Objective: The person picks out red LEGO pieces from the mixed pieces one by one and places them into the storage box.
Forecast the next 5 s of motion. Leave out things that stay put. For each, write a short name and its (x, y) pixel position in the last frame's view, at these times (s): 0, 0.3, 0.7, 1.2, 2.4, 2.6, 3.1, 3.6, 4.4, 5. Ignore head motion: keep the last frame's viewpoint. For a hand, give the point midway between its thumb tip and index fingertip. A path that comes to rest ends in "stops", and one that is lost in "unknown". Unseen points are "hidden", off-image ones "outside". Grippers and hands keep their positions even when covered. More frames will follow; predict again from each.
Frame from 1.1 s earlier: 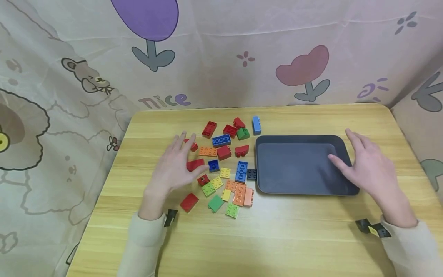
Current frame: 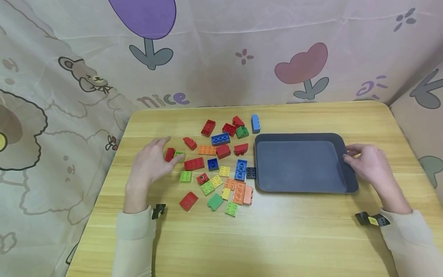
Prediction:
left hand: (171, 147) (170, 147) (170, 147) (169, 147) (188, 134) (195, 132) (204, 127) (209, 123) stops

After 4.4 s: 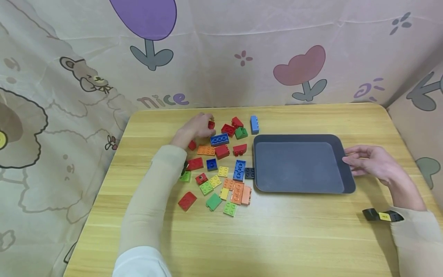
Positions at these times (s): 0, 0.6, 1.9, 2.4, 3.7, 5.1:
red rectangular LEGO brick: (210, 125) (210, 125) (227, 120) (241, 125) (270, 141) (312, 146)
left hand: (210, 126) (208, 127) (227, 121) (240, 126) (271, 144) (312, 149)

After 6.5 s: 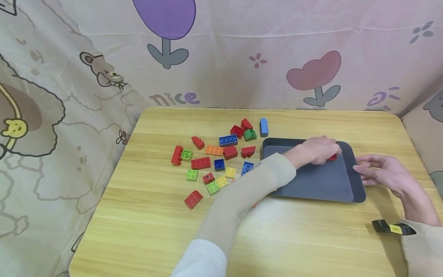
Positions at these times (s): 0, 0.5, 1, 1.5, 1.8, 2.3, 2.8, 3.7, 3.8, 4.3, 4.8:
left hand: (331, 159) (330, 162) (334, 158) (326, 147) (306, 136) (273, 124) (256, 122) (252, 128) (251, 128) (252, 126) (257, 125)

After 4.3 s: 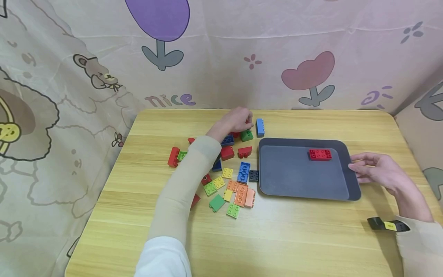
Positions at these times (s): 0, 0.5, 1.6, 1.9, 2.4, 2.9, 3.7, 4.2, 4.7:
red sloped LEGO brick: hidden hidden hidden (297, 143) hidden hidden hidden (302, 153) (302, 153)
left hand: (248, 126) (253, 126) (290, 143) (296, 149) (303, 155) (305, 159) (308, 161) (308, 153) (294, 140)

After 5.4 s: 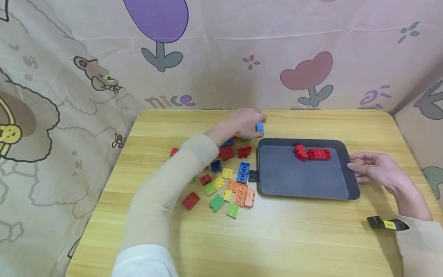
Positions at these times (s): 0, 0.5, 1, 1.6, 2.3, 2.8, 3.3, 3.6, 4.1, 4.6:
small red LEGO brick: (234, 132) (234, 132) (234, 132) (237, 132) (237, 131) (237, 128) (237, 126) (240, 127) (255, 135) (270, 145)
left hand: (261, 130) (242, 130) (236, 134) (236, 136) (235, 135) (235, 133) (236, 130) (240, 133) (254, 141) (270, 152)

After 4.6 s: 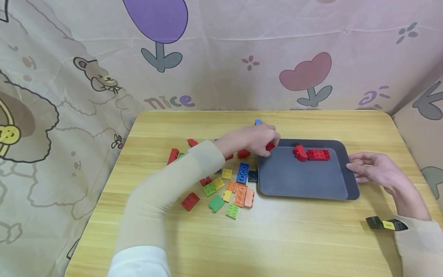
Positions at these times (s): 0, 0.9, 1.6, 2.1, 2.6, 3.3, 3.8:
small red LEGO brick: (270, 145) (285, 159) (289, 157) (292, 158) (295, 157) (296, 156) (291, 155)
left hand: (269, 152) (284, 166) (287, 162) (290, 162) (293, 162) (295, 163) (294, 156)

